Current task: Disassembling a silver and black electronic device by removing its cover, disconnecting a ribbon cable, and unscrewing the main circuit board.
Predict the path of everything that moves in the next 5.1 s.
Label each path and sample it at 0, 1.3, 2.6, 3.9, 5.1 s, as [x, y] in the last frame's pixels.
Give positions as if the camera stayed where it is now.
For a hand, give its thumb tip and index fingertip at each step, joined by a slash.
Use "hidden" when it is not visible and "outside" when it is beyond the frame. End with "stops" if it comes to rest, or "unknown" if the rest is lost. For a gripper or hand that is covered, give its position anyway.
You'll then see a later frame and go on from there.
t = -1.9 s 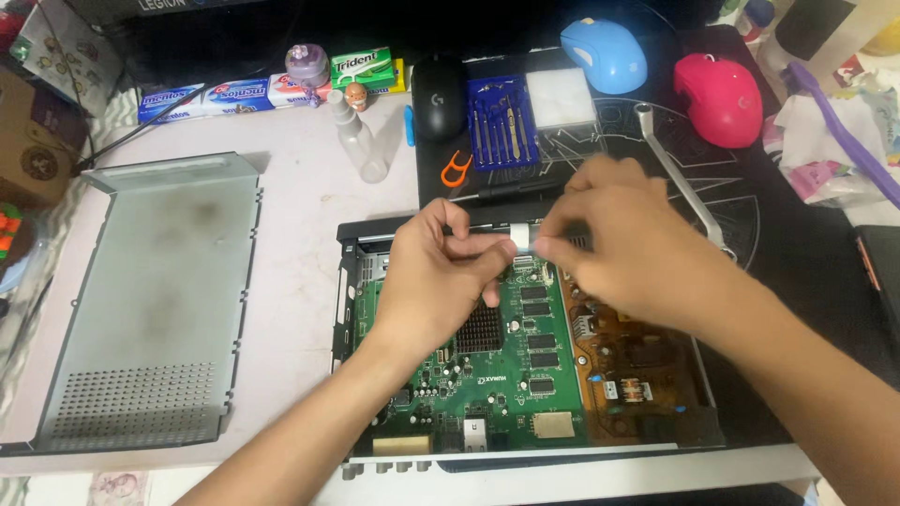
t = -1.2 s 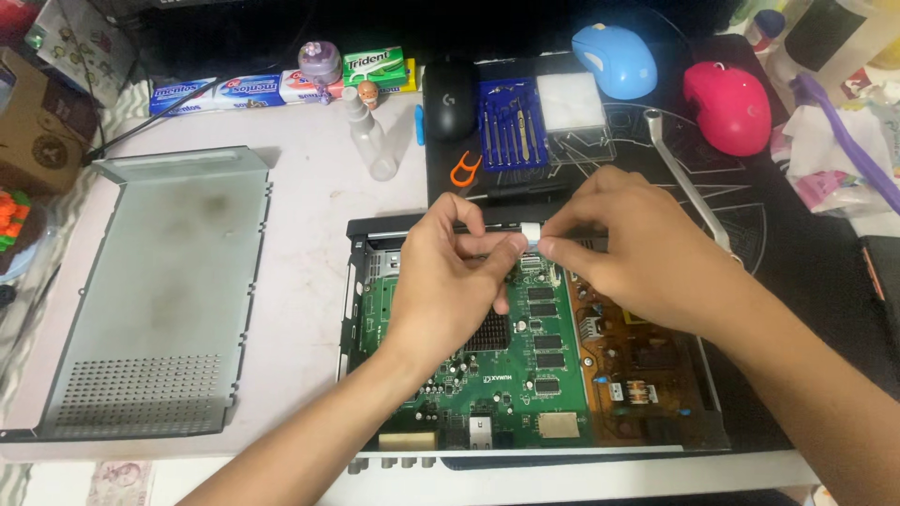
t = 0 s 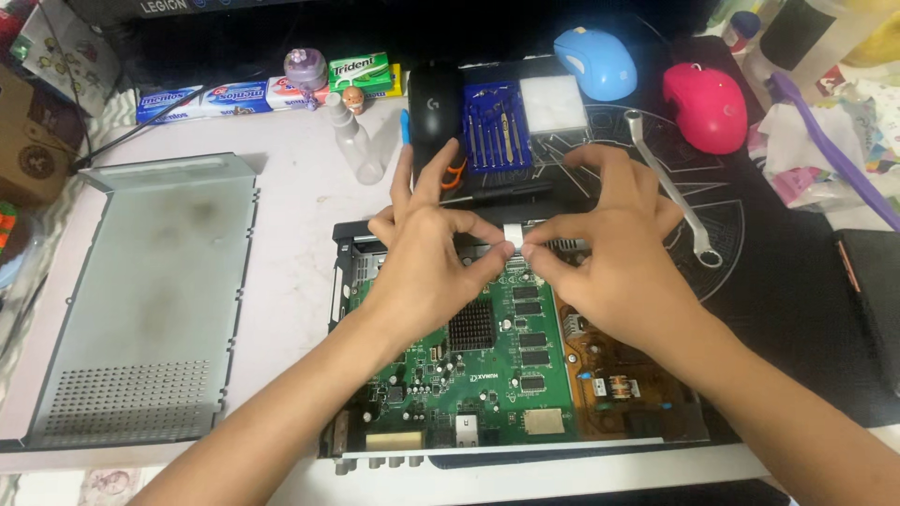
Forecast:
left hand: [509, 252]/[508, 253] [502, 264]/[499, 263] [514, 266]/[508, 257] [507, 263]/[501, 269] [501, 259]/[499, 262]

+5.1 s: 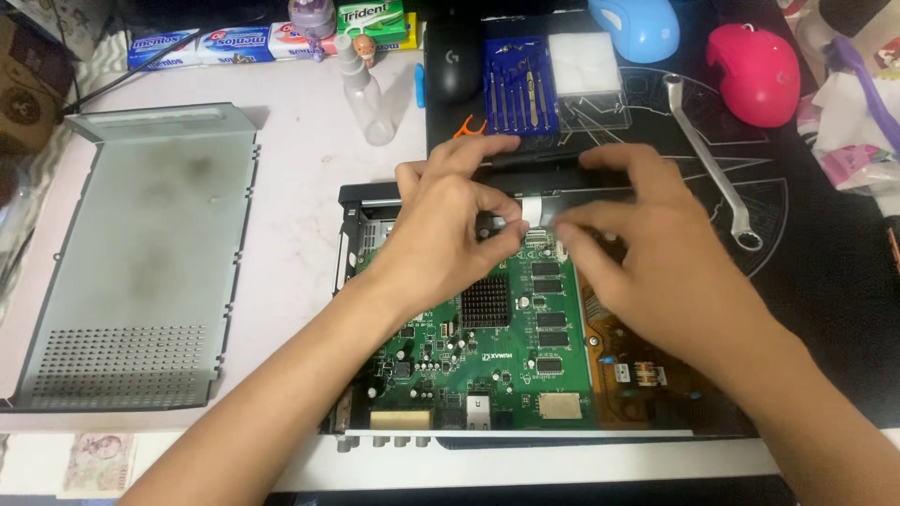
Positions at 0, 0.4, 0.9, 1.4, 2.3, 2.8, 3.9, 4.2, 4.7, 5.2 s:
left hand: [523, 232]/[520, 235] [528, 238]/[528, 241] [529, 238]/[526, 236] [531, 238]/[527, 237] [535, 239]/[535, 230] [537, 240]/[533, 231] [513, 241]/[535, 226] [529, 234]/[538, 220] [537, 235]/[540, 217] [544, 236]/[543, 214]
right hand: [567, 237]/[559, 235] [566, 213]/[560, 217] [552, 224]/[554, 220] [550, 231]/[548, 221] [545, 230]/[546, 228] [545, 230]/[546, 229] [548, 230]/[549, 216] [546, 226]/[549, 206] [547, 229]/[556, 207] [542, 231]/[555, 212]

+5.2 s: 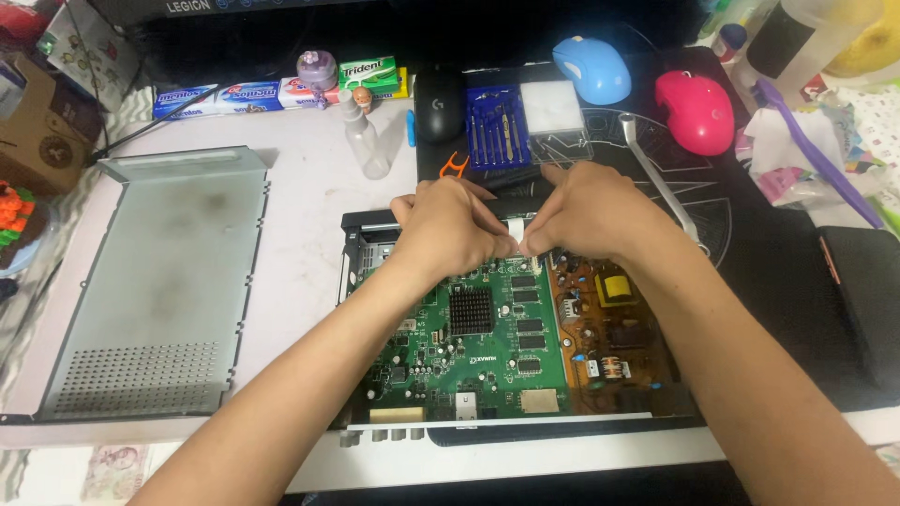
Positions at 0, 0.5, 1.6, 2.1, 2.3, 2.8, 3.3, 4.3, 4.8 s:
metal tweezers: [508, 138] [508, 138] [508, 111] [576, 166] [589, 200] [559, 216] [550, 219] stops
left hand: [518, 252]/[516, 234] [514, 255]/[513, 237] [506, 256]/[502, 241] [509, 256]/[509, 249] [510, 253]/[512, 256] [509, 254]/[512, 257] [510, 254]/[513, 254] [511, 252]/[512, 254] [495, 252]/[510, 248]
right hand: [516, 248]/[526, 232] [517, 248]/[526, 232] [505, 119]/[522, 121] [551, 181]/[543, 165] [577, 221]/[575, 206] [542, 233]/[537, 235] [536, 233]/[531, 238] stops

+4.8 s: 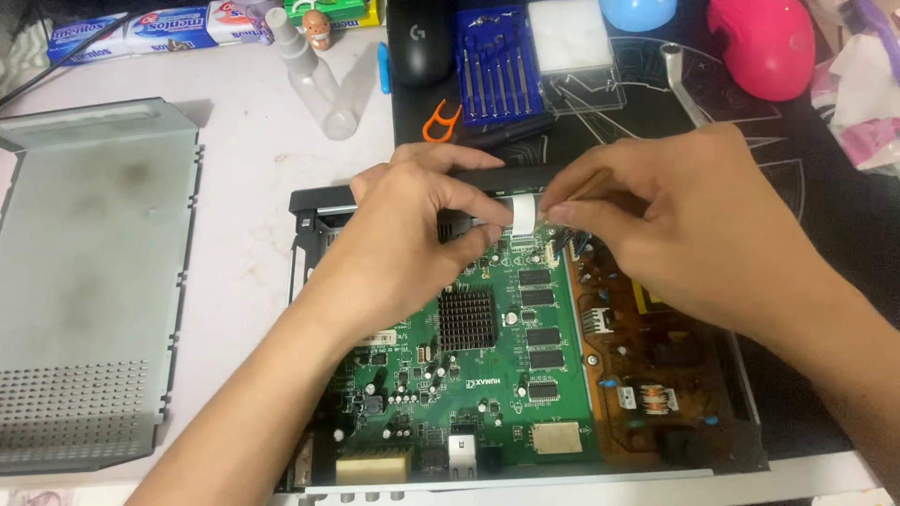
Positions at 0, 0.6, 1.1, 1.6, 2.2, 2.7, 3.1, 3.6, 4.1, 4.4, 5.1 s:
metal tweezers: [578, 197] [581, 198] [580, 196] [579, 198] [580, 194] [583, 201] [581, 203] [603, 196] [499, 202] [494, 188] [492, 190]
right hand: [555, 215]/[545, 215] [558, 215]/[551, 221] [555, 211]/[550, 221] [557, 212]/[548, 219] [551, 214]/[549, 220] [551, 217]/[548, 220] [551, 219]/[545, 215] [575, 218]/[567, 209] [501, 224]/[499, 232] [505, 209]/[519, 229] [510, 208]/[513, 231]

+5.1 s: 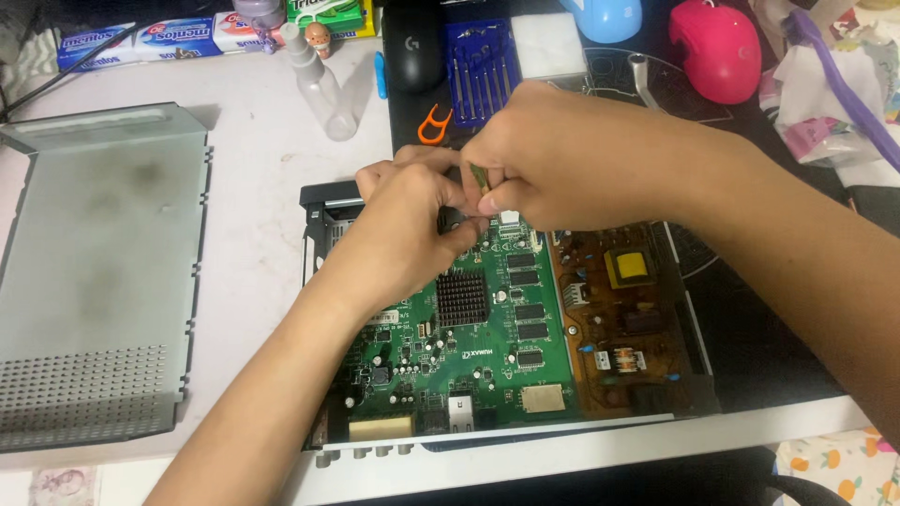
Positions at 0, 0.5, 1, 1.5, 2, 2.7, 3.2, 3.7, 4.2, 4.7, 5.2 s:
metal tweezers: [484, 183] [485, 186] [486, 196] [586, 166] [709, 129] [569, 99] [500, 83] stops
left hand: [480, 230]/[496, 227] [477, 234]/[492, 234] [477, 232]/[487, 232] [494, 231]/[503, 224] [504, 232]/[505, 231] [382, 312]/[367, 312] [430, 257]/[419, 250] [512, 221]/[521, 200] [386, 231]/[394, 221] [205, 320]/[242, 224] [150, 314]/[242, 241]
right hand: [500, 199]/[503, 219] [500, 202]/[517, 216] [502, 208]/[527, 228] [540, 194]/[532, 189] [699, 127]/[682, 89] [466, 68]/[496, 76] [622, 159]/[628, 159] [749, 262]/[738, 261] [783, 246]/[773, 234] [700, 207]/[698, 190] [776, 248]/[683, 192]

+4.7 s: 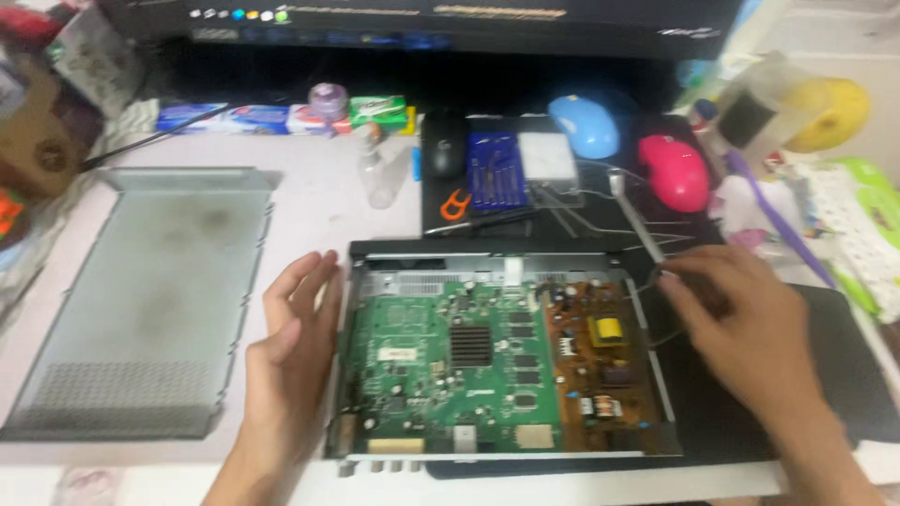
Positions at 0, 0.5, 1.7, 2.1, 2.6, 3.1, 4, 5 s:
black-handled screwdriver: [485, 222] [485, 222] [485, 222] [485, 222] [481, 220] [593, 127] [613, 200] [642, 467]
left hand: [295, 328]/[318, 263] [246, 322]/[314, 276] [217, 373]/[320, 307] [319, 400]/[366, 352] [479, 499]/[464, 425] [477, 470]/[473, 424] [423, 437]/[434, 398] outside
right hand: [666, 285]/[664, 273] [710, 310]/[652, 272] [788, 305]/[692, 274] [634, 271]/[630, 253] [499, 236]/[494, 211] [603, 162]/[600, 131] [553, 234]/[552, 242] outside/[611, 477]

